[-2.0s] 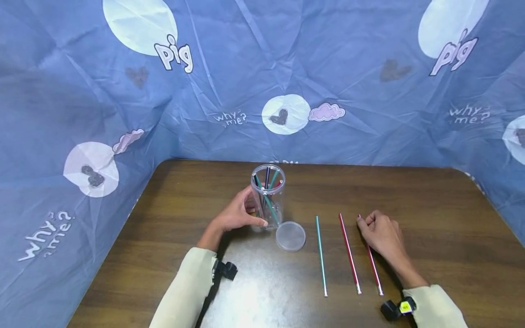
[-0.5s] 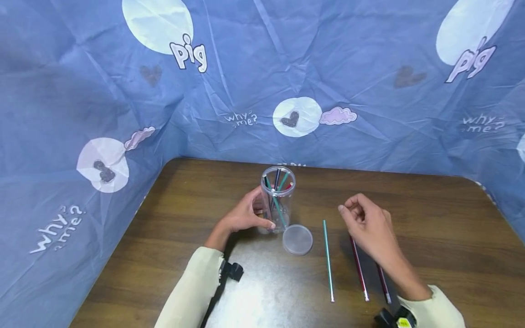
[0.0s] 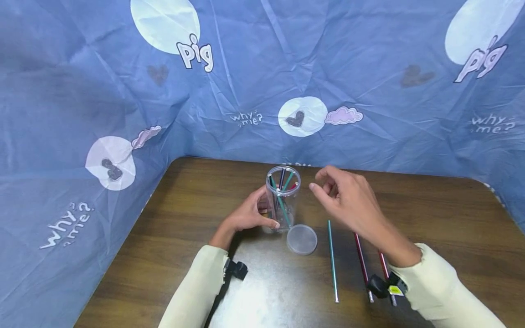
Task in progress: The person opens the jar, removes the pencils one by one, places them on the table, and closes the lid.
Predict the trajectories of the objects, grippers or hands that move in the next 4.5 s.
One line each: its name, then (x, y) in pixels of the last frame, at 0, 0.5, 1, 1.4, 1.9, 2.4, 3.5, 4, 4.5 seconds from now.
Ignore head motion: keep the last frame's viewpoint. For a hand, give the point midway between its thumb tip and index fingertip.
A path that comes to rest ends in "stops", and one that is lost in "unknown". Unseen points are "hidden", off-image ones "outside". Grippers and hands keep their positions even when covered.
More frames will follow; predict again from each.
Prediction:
black pencil: (277, 197) (277, 197) (277, 197) (277, 197) (279, 197) (277, 193) (273, 178) (276, 176) (280, 168)
right hand: (309, 183) (288, 176) (272, 183) (271, 184) (277, 183) (277, 177) (272, 158) (275, 152) (285, 142)

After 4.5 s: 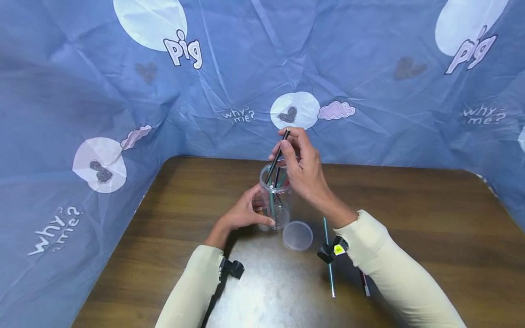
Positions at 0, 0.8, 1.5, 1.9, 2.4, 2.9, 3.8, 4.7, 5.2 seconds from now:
black pencil: (273, 165) (329, 150) (350, 173) (360, 192) (373, 205) (390, 223) (398, 250) (396, 254) (398, 255)
right hand: (276, 139) (345, 123) (355, 142) (360, 161) (374, 173) (382, 188) (381, 213) (379, 220) (379, 221)

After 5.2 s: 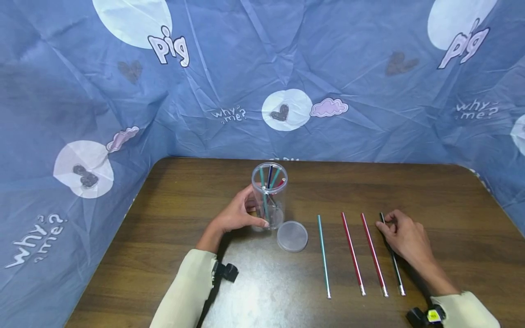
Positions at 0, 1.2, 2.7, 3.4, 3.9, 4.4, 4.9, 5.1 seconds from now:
right hand: (374, 219) (343, 198) (269, 190) (260, 183) (264, 190) (261, 189) (258, 185) (259, 180)

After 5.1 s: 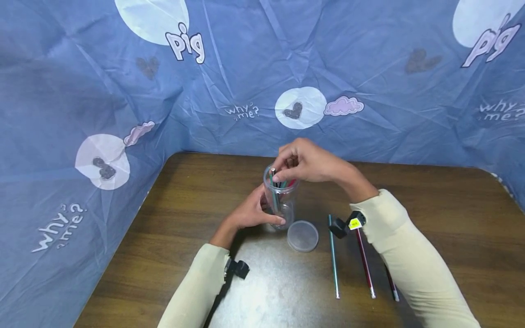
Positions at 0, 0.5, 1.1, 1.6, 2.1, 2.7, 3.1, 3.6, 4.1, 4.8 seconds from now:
black pencil with silver stripes: (277, 191) (280, 182) (281, 175) (282, 171) (288, 164) (300, 155) (310, 149) (325, 144) (339, 141) (350, 158)
right hand: (271, 178) (274, 163) (277, 153) (278, 145) (288, 133) (305, 125) (319, 118) (341, 117) (362, 113) (364, 126)

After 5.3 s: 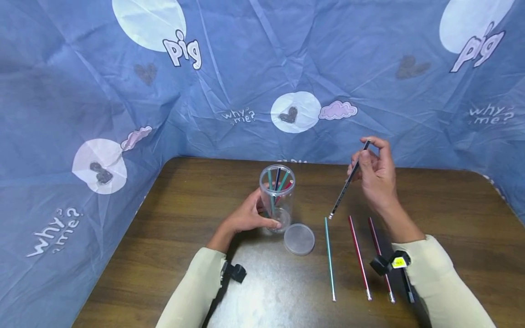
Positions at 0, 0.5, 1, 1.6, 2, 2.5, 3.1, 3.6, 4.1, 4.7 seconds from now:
black pencil with silver stripes: (349, 179) (358, 189) (367, 203) (397, 214) (417, 222) (427, 236) (427, 256) (426, 261) stops
right hand: (354, 146) (358, 154) (362, 165) (388, 176) (408, 183) (411, 195) (405, 214) (401, 218) stops

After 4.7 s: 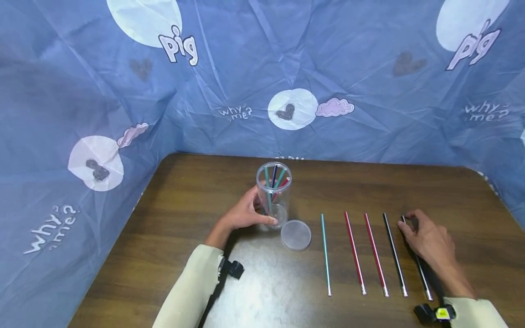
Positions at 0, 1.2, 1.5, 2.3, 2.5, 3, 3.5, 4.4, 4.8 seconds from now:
right hand: (395, 216) (395, 216) (396, 216) (393, 202) (382, 202) (354, 201) (322, 208) (299, 189) (301, 181)

